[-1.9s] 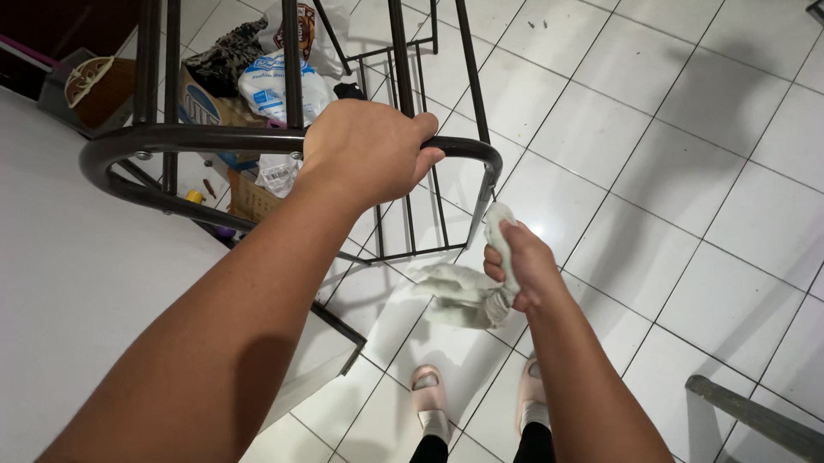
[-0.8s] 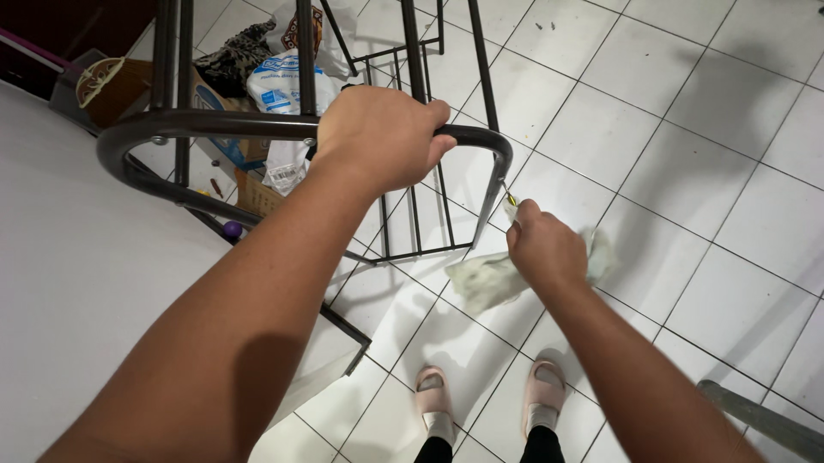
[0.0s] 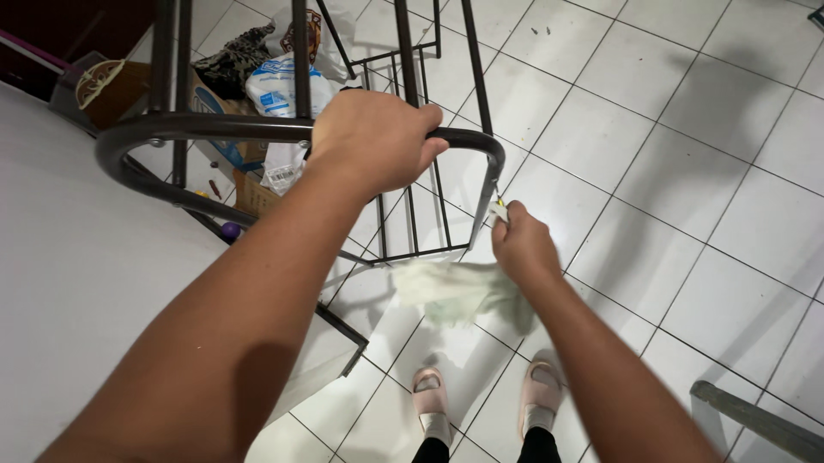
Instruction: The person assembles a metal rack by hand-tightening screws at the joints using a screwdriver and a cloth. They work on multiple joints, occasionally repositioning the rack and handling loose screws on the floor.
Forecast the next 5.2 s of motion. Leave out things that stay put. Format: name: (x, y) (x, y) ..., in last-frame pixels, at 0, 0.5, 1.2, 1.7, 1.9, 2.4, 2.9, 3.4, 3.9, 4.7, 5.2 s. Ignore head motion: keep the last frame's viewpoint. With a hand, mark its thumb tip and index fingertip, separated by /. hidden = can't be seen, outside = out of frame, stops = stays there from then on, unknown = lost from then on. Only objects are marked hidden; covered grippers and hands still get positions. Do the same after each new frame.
yellow screwdriver: (502, 210) (500, 215) (472, 239) (508, 241) (530, 279) (500, 317) (481, 288) (485, 248) (489, 243) (489, 242) (492, 230)
off-white cloth: (463, 291) (510, 283) (461, 274) (452, 315) (420, 325) (446, 311) (446, 302) (436, 238) (434, 219) (470, 191) (474, 186)
left hand: (439, 147)/(418, 135) (439, 148)/(414, 137) (468, 305)/(448, 254) (432, 295)/(446, 287) (411, 291)/(417, 272) (453, 251)/(458, 254) (460, 236)/(463, 242) (447, 164)/(450, 142) (465, 125)/(474, 152) (474, 107)/(479, 132) (470, 109)/(474, 132)
right hand: (499, 218)/(506, 222) (500, 221)/(492, 228) (471, 247)/(467, 233) (541, 207)/(504, 210) (540, 210)/(507, 214) (475, 273)/(460, 269) (479, 268)/(467, 267) (494, 247)/(477, 258) (496, 242)/(485, 257) (495, 239)/(485, 255) (485, 233)/(484, 248)

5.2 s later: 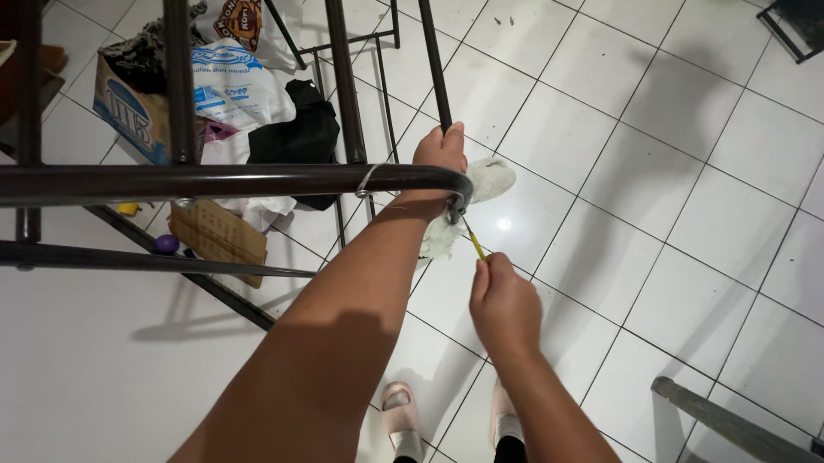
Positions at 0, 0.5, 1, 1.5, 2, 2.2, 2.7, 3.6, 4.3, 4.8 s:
yellow screwdriver: (482, 256) (468, 264) (468, 251) (484, 270) (461, 257) (464, 257) (480, 274) (465, 263) (482, 301) (468, 321)
off-white cloth: (461, 206) (459, 206) (460, 203) (456, 214) (461, 196) (461, 202) (454, 205) (459, 204) (418, 250) (410, 324)
left hand: (456, 124)/(460, 149) (458, 128)/(461, 153) (452, 127)/(458, 151) (456, 128)/(459, 152) (448, 129)/(454, 150) (447, 128)/(451, 150) (448, 133)/(452, 157) (444, 135)/(446, 157) (408, 195)/(399, 199) (389, 282)/(388, 281)
right hand: (474, 261)/(473, 275) (474, 260)/(463, 266) (468, 253)/(459, 268) (489, 258)/(465, 256) (468, 263)/(452, 265) (464, 261)/(453, 258) (484, 267)/(464, 270) (465, 277)/(465, 263) (478, 299)/(468, 301) (442, 329)/(449, 334)

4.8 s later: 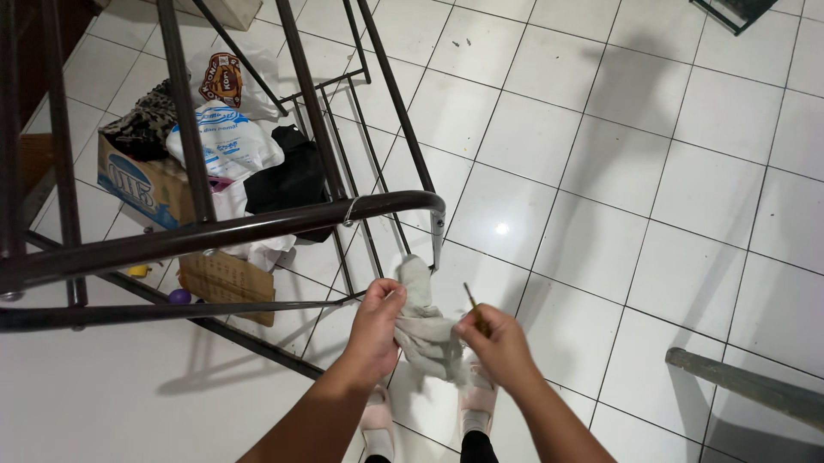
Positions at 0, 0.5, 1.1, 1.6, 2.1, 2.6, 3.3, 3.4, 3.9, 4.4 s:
yellow screwdriver: (479, 316) (470, 332) (549, 317) (532, 312) (522, 316) (527, 311) (504, 301) (487, 300) (471, 313) (477, 298)
off-white cloth: (425, 328) (462, 296) (486, 333) (461, 282) (475, 305) (487, 379) (490, 366) (494, 365) (493, 367) (471, 365)
left hand: (400, 292)/(399, 291) (459, 334)/(465, 305) (474, 304)/(468, 299) (465, 298)/(452, 311) (473, 325)/(492, 323) (500, 336)/(498, 324) (486, 321)/(491, 298) (480, 318)/(489, 302) (483, 332)/(496, 313) (425, 263)/(429, 252)
right hand: (455, 327)/(463, 332) (467, 345)/(473, 338) (526, 333)/(523, 321) (534, 302)/(515, 314) (519, 311)/(509, 309) (511, 326)/(505, 323) (486, 296)/(457, 293) (488, 301)/(461, 295) (508, 321)/(456, 318) (483, 303)/(472, 323)

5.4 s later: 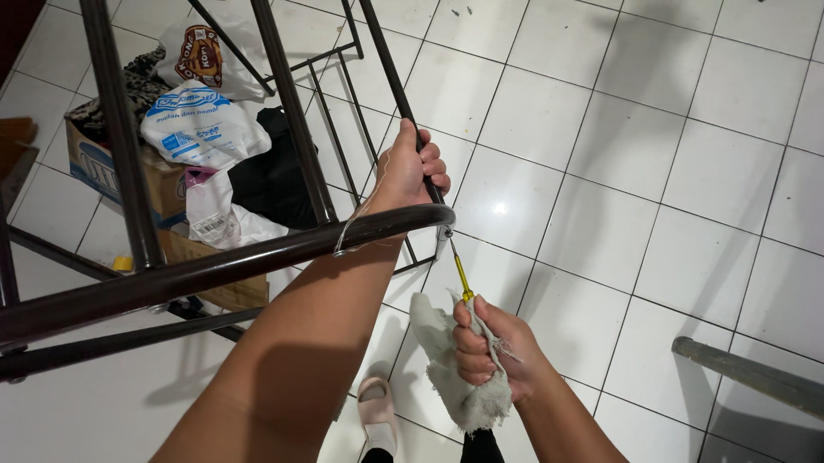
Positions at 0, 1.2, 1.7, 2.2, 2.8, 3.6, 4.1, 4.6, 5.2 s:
yellow screwdriver: (467, 295) (470, 282) (470, 284) (470, 277) (464, 277) (456, 283) (459, 285) (451, 290) (458, 287)
off-white cloth: (461, 368) (454, 357) (463, 371) (451, 309) (431, 324) (427, 353) (471, 345) (429, 372) (512, 301)
right hand: (480, 297)/(470, 323) (474, 288)/(462, 309) (478, 285)/(462, 306) (467, 282)/(473, 307) (460, 279)/(463, 302) (458, 291)/(454, 315) (472, 286)/(449, 306) (454, 296)/(451, 324) (454, 295)/(449, 313)

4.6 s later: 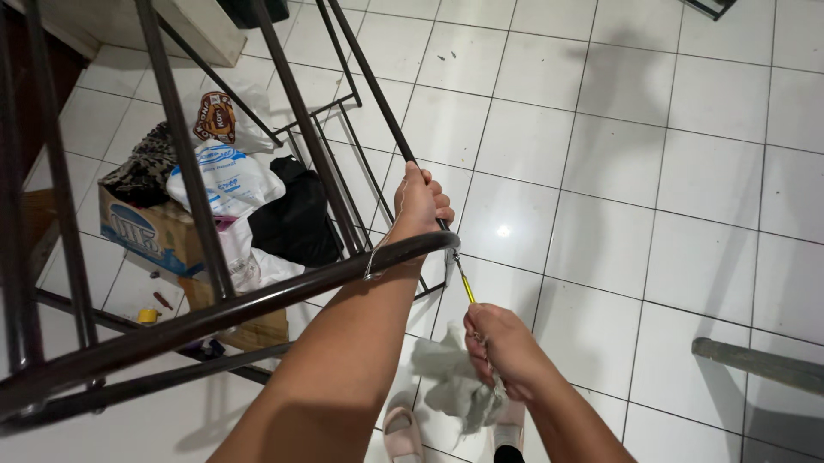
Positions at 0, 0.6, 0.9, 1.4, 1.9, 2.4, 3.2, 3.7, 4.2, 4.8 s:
off-white cloth: (458, 379) (531, 305) (482, 371) (466, 371) (453, 378) (491, 374) (455, 337) (484, 357) (440, 373) (479, 365)
right hand: (475, 304)/(475, 332) (474, 305)/(472, 323) (483, 319)/(472, 329) (485, 310)/(462, 321) (469, 312)/(454, 328) (468, 306)/(464, 321) (471, 306)/(486, 320) (474, 306)/(466, 329) (459, 304)/(461, 328) (474, 325)/(458, 336)

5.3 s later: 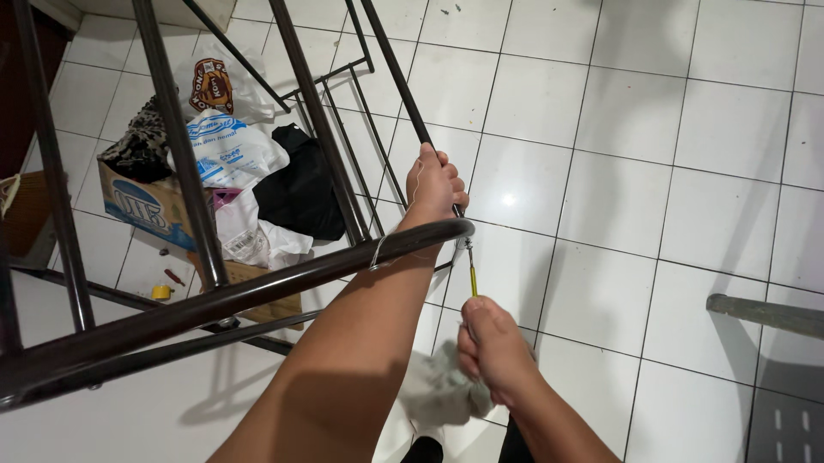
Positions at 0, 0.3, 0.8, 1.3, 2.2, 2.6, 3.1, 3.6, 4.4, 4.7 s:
yellow screwdriver: (475, 293) (496, 285) (478, 295) (491, 287) (545, 235) (521, 222) (529, 279) (529, 326) stops
off-white cloth: (444, 388) (567, 326) (476, 370) (471, 343) (559, 326) (548, 284) (551, 306) (539, 383) (522, 370) (517, 377)
left hand: (422, 146)/(443, 160) (418, 143)/(438, 159) (416, 149)/(437, 163) (418, 151)/(438, 165) (499, 278)/(504, 277) (513, 287)/(519, 285) (574, 304)/(541, 294) (546, 357)/(544, 361) (541, 354)/(529, 359) (544, 355)/(527, 357)
right hand: (474, 302)/(471, 325) (485, 294)/(500, 305) (488, 300)/(472, 312) (487, 293)/(497, 301) (532, 255)/(532, 258) (510, 231)/(513, 237) (538, 291)/(533, 294) (532, 234)/(520, 231) (492, 229)/(484, 246) (485, 246)/(483, 263)

